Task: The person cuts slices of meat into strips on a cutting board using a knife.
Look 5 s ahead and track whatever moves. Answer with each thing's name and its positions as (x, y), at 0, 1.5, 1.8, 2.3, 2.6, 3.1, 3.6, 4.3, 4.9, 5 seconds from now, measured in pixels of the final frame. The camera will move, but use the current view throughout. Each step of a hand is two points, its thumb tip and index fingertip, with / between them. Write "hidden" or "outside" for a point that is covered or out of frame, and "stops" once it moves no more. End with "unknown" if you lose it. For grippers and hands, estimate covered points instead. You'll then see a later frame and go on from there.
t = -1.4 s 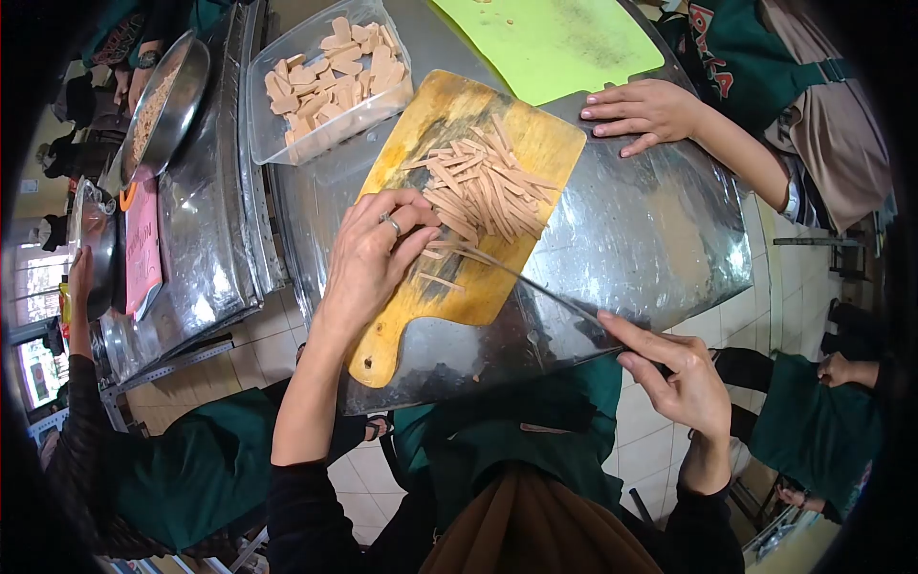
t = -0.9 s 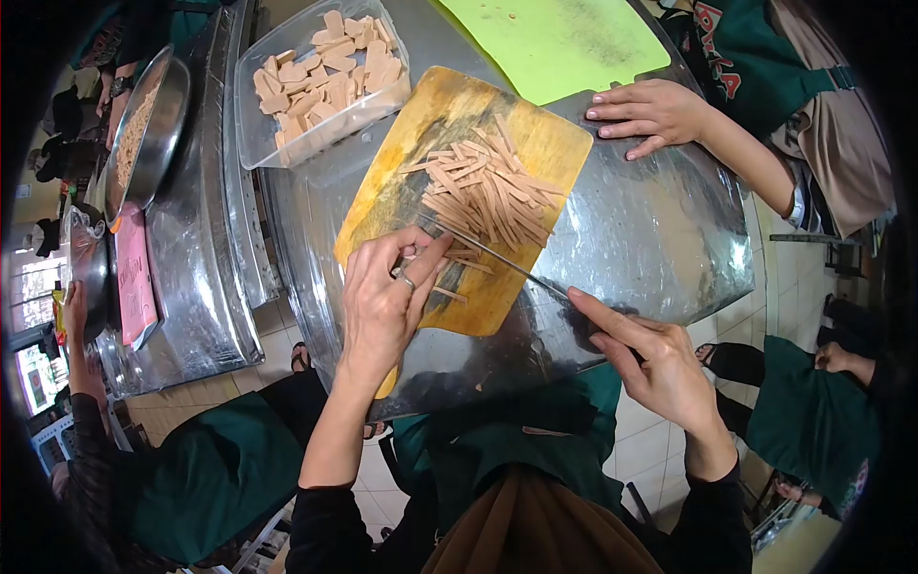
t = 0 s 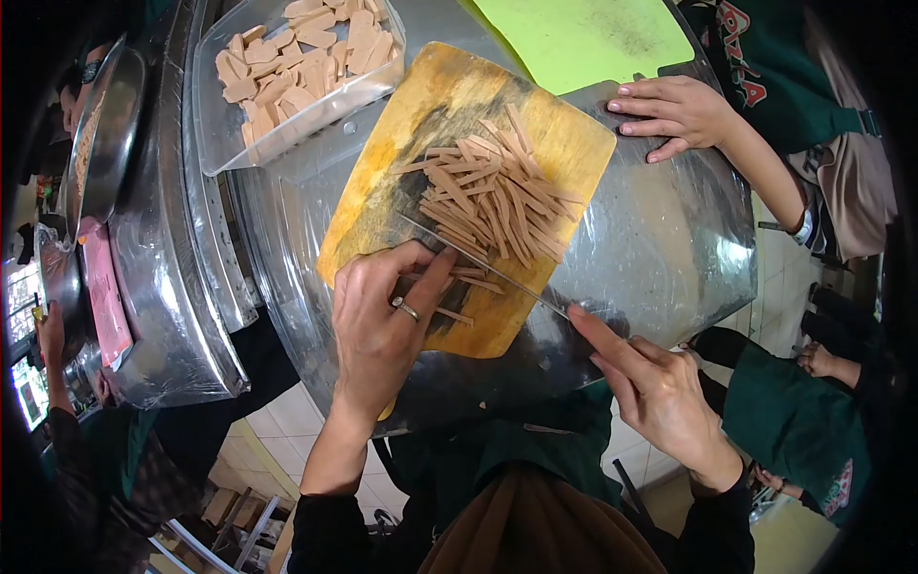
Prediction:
kitchen knife with black handle: (522, 287) (558, 318) (548, 364) (548, 290) (543, 289) (520, 338) (516, 320) (499, 327) stops
narrow meat slice: hidden (451, 257) (426, 232) (356, 317) (450, 313) (449, 316) (454, 305) stops
left hand: (435, 291)/(449, 254) (441, 271)/(433, 247) (401, 251)/(390, 244) (335, 338)/(326, 327) (427, 318)/(424, 301) (427, 353)/(431, 328) (432, 350)/(441, 314) (429, 354)/(443, 315) stops
right hand: (602, 363)/(576, 309) (621, 392)/(613, 349) (624, 423)/(608, 385) (601, 346)/(582, 294) (610, 368)/(598, 315) (591, 399)/(569, 358) (596, 387)/(574, 348) (592, 386)/(563, 346) stops

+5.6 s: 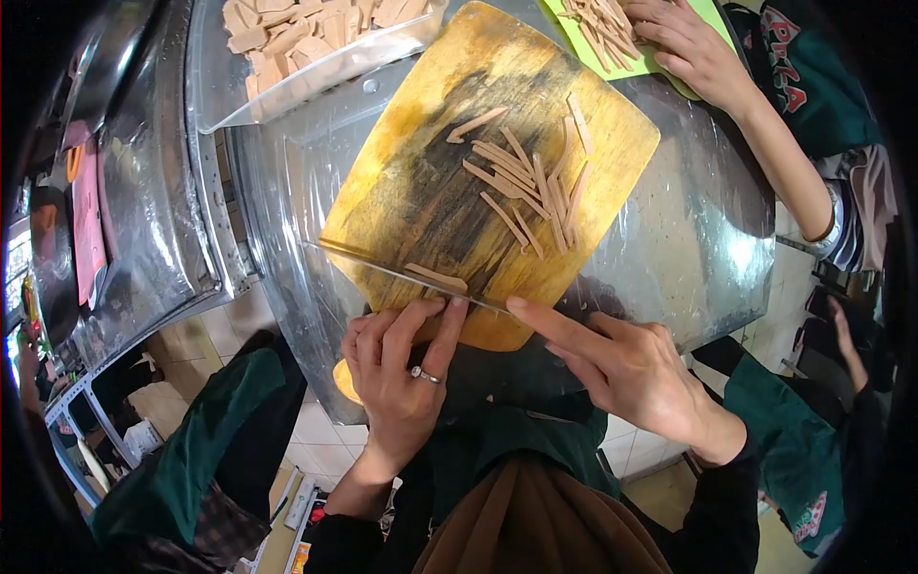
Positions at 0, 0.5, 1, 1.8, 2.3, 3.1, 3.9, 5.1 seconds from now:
kitchen knife with black handle: (456, 294) (486, 339) (535, 246) (588, 240) (561, 225) (614, 242) (604, 276) (578, 300)
small bunch of meat slices: hidden hidden hidden hidden hidden (345, 29) (436, 248) (408, 234)
left hand: (441, 336)/(458, 302) (373, 345)/(372, 331) (370, 375)/(364, 353) outside outside (421, 55)/(389, 60) (402, 246)/(375, 204) (416, 260)/(402, 230)
right hand: (568, 357)/(525, 300) (591, 401)/(560, 366) (609, 329)/(589, 272) (638, 332)/(635, 261) (612, 321)/(609, 251) (639, 333)/(630, 289) (627, 362)/(638, 306) (610, 382)/(615, 332)

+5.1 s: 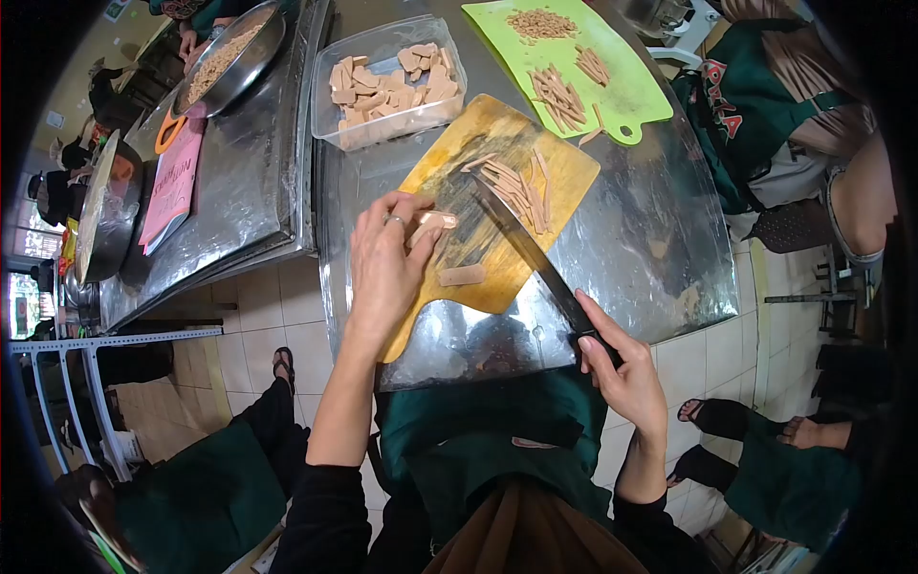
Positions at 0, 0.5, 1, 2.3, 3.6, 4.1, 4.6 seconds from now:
kitchen knife with black handle: (545, 270) (544, 283) (540, 274) (517, 299) (521, 252) (489, 230) (522, 259)
rectangular meat slice: (462, 276) (473, 266) (485, 254) stops
left hand: (435, 232)/(429, 213) (479, 292)/(464, 277) (468, 281)/(466, 255) (474, 290)/(485, 262) (474, 287)/(487, 255) (479, 285)/(487, 258) (478, 284)/(474, 262)
right hand: (581, 344)/(577, 295) (581, 357)/(577, 309) (581, 343)/(573, 296) (574, 399)/(555, 320) (578, 334)/(561, 275) (551, 304)/(526, 245) (568, 335)/(558, 276)

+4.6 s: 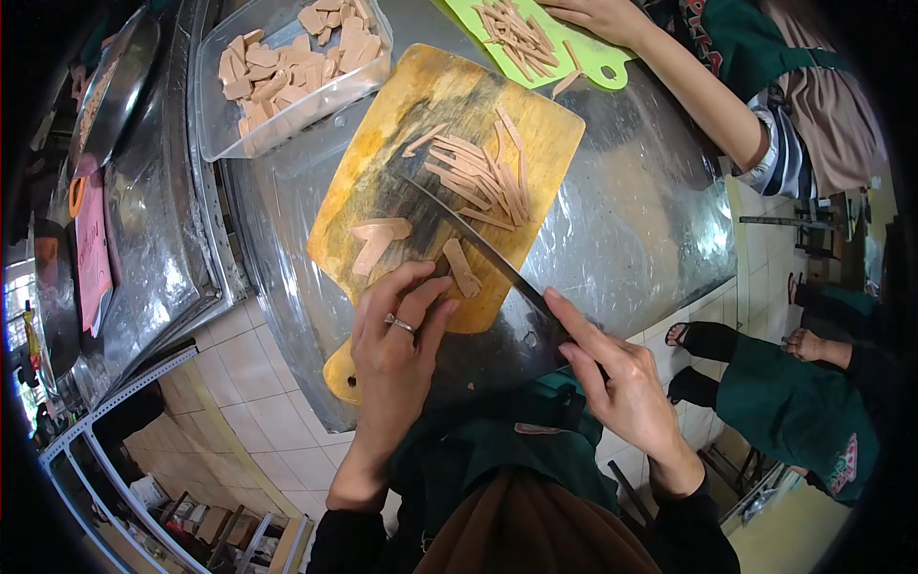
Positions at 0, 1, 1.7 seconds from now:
kitchen knife with black handle: (502, 267) (492, 265) (467, 249)
left hand: (451, 302)/(441, 279) (455, 278)/(453, 253) (451, 281)/(452, 253)
right hand: (570, 351)/(553, 290) (584, 343)/(555, 287) (566, 324)/(531, 265)

